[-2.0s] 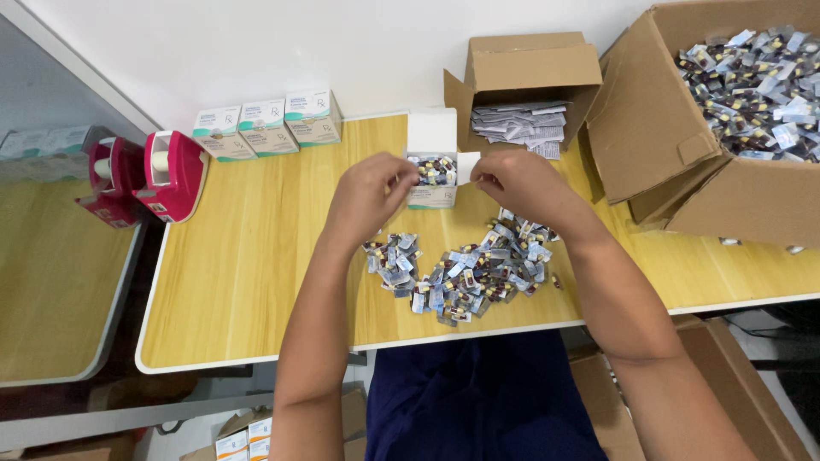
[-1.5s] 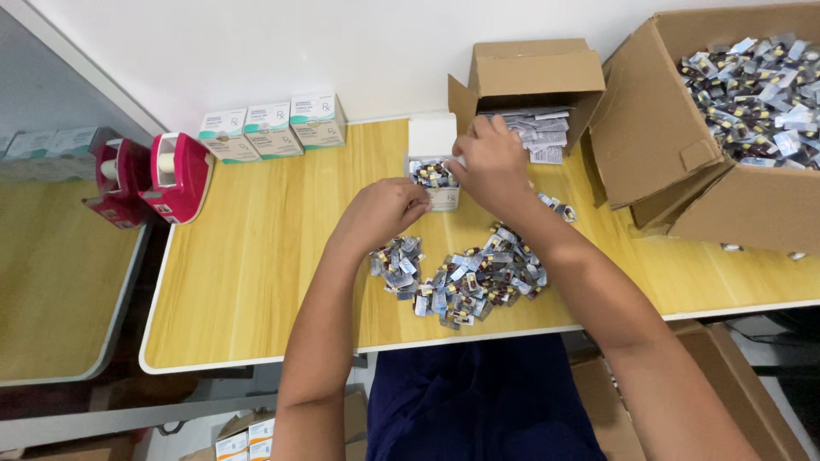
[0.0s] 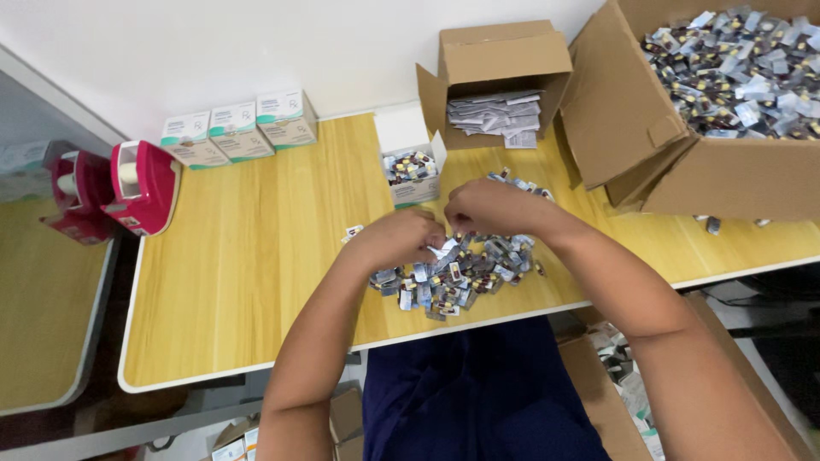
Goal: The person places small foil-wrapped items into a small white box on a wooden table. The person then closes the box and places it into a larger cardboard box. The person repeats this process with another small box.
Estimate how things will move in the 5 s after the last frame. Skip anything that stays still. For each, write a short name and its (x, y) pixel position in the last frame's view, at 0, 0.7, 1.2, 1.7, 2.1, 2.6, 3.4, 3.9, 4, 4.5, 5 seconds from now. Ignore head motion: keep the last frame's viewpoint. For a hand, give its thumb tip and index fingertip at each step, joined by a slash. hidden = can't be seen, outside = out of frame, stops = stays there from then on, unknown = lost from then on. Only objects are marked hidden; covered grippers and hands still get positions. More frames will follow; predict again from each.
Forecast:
left hand: (432, 263)/(434, 247) (397, 171)/(394, 162) (368, 159)/(349, 144) (368, 170)/(365, 176) (375, 168)/(369, 176) (386, 173)/(377, 179) (407, 227)/(406, 219) (361, 156)/(353, 149) (372, 160)/(361, 152) (388, 173)/(381, 166) (380, 173)/(369, 174)
right hand: (463, 234)/(458, 229) (432, 144)/(431, 135) (435, 152)/(437, 140) (436, 157)/(450, 167) (432, 162)/(451, 173) (429, 184)/(438, 182) (416, 171)/(418, 165) (450, 137)/(449, 133) (449, 129)/(448, 122) (420, 171)/(420, 130) (421, 163)/(425, 122)

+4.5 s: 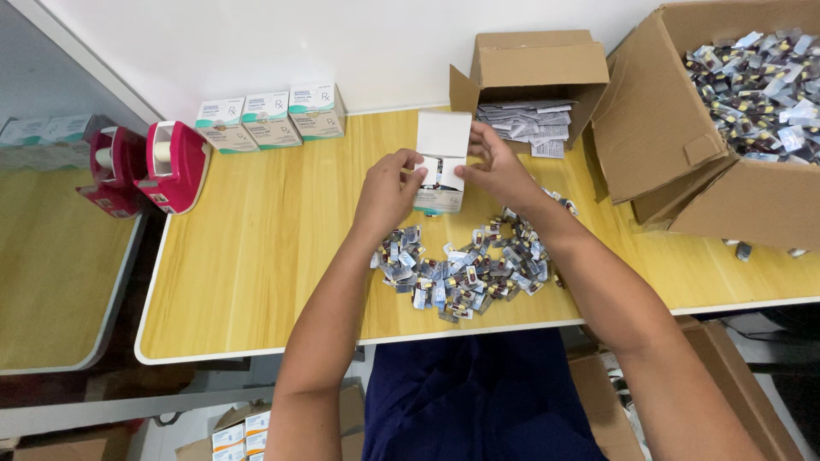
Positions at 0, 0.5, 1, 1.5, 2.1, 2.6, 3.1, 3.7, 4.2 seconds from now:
left hand: (424, 170)/(418, 162) (417, 169)/(406, 169) (434, 210)/(434, 213) (444, 177)/(440, 166) (435, 171)/(432, 173) (425, 177)/(422, 170) (417, 172)/(416, 166) (441, 192)/(434, 177) (430, 190)/(424, 179)
right hand: (456, 171)/(460, 130) (461, 163)/(471, 122) (451, 202)/(454, 196) (470, 180)/(474, 171) (477, 134)/(474, 111) (451, 179)/(451, 149) (453, 190)/(447, 178) (464, 197)/(460, 184) (469, 196)/(468, 183)

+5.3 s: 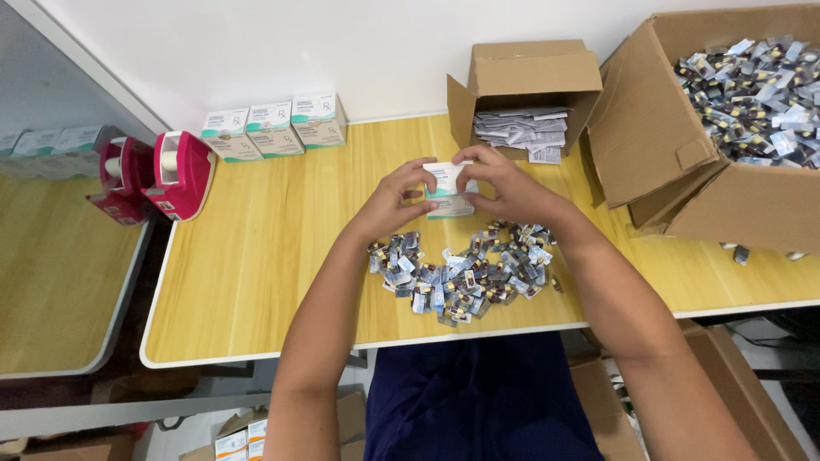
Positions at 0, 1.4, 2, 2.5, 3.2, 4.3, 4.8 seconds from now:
small white and teal box: (448, 190) (380, 115) stops
small white and teal box: hidden hidden hidden (520, 150) (481, 186) (428, 155) (444, 155)
left hand: (436, 206)/(430, 191) (342, 148)/(311, 123) (412, 230)/(399, 187) (418, 234)/(406, 204) (442, 236)/(431, 204) (381, 151)/(401, 152) (425, 168)/(418, 138)
right hand: (468, 202)/(464, 192) (357, 140)/(338, 103) (414, 179)/(384, 152) (484, 171)/(488, 156) (496, 172)/(488, 175) (464, 127)/(454, 110) (481, 137)/(477, 115)

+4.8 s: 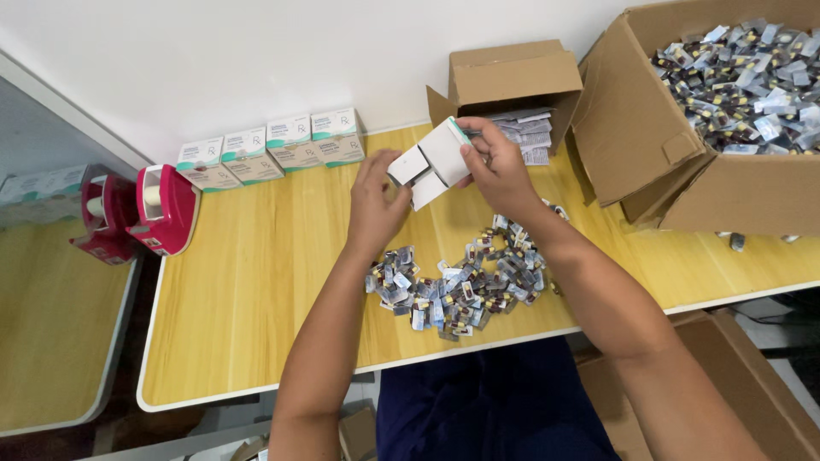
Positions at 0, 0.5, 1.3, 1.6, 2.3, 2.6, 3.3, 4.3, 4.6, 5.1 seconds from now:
small white and teal box: (427, 166) (433, 192) (427, 193) (430, 194) (430, 186) (430, 184) (432, 183) (426, 196) stops
folded printed paper leaflet: hidden hidden hidden hidden (526, 119) (525, 120) (526, 115) (429, 176) (425, 182) (429, 165)
left hand: (408, 181)/(399, 151) (403, 180)/(408, 152) (437, 217)/(399, 168) (435, 216)/(407, 166) (436, 209)/(405, 161) (437, 209)/(405, 161) (438, 208)/(406, 159) (417, 179)/(430, 173) (412, 189)/(429, 175) (417, 175)/(418, 175)
right hand: (463, 147)/(457, 124) (449, 205)/(432, 186) (451, 233)/(445, 198) (533, 135)/(532, 129) (550, 117)/(547, 106) (549, 117)/(545, 108) (541, 111)/(539, 105) (450, 170)/(446, 165) (443, 178)/(438, 175) (461, 156)/(457, 157)

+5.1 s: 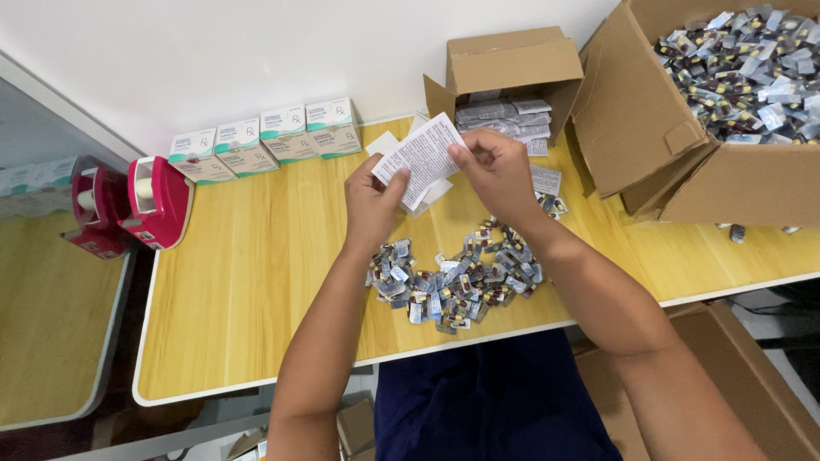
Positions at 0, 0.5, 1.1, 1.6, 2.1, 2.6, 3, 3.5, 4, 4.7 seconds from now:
small white and teal box: (418, 192) (418, 192) (391, 158) (418, 178) (439, 176) stops
folded printed paper leaflet: (419, 160) (416, 158) (418, 150) (430, 137) (427, 186) (431, 190) (434, 194) hidden hidden hidden
left hand: (408, 171)/(408, 170) (394, 161)/(406, 157) (427, 193)/(386, 153) (427, 202)/(412, 164) (420, 211)/(424, 156) (419, 209)/(429, 157) (423, 211)/(435, 158) (426, 210)/(437, 158) (424, 209)/(422, 151) (427, 211)/(434, 156)
right hand: (451, 150)/(447, 151) (435, 169)/(430, 164) (443, 167)/(428, 157) (454, 157)/(440, 147) (444, 190)/(429, 186) (446, 195)/(430, 187) (438, 190)/(430, 188) (431, 184)/(430, 175) (443, 196)/(423, 173) (438, 198)/(427, 174)

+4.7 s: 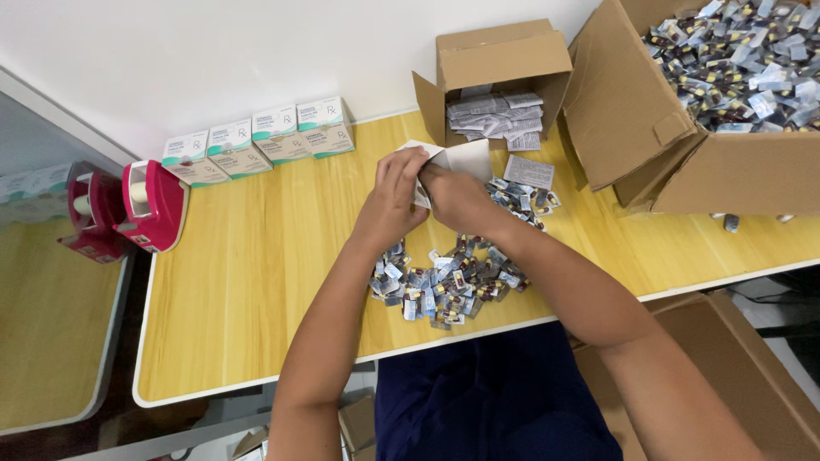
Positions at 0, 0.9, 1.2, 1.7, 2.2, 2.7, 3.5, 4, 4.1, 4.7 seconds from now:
small white and teal box: (436, 169) (414, 166) (415, 163) (413, 162) (413, 158) (414, 157) (435, 169) stops
folded printed paper leaflet: (528, 172) (532, 183) (535, 182) (531, 156) (526, 123) hidden hidden hidden hidden hidden
pile of small foil-wrapped capsules: (457, 277) (457, 277) (457, 277) (457, 277) (457, 277) (457, 277) (468, 268) (483, 247) (477, 246) (370, 321)
left hand: (421, 207)/(426, 153) (429, 193)/(390, 147) (417, 188)/(391, 154) (414, 190)/(390, 156) (415, 189)/(391, 153) (417, 190)/(387, 149) (435, 343)/(394, 243) (491, 297)/(450, 214) (485, 300)/(440, 217) (583, 162)/(566, 100)
right hand: (433, 194)/(420, 171) (523, 162)/(518, 160) (535, 175)/(524, 154) (522, 186)/(522, 146) (529, 122)/(533, 120) (478, 138)/(472, 135) (525, 294)/(495, 194) (494, 296)/(468, 210) (501, 291)/(472, 204) (588, 113)/(610, 79)

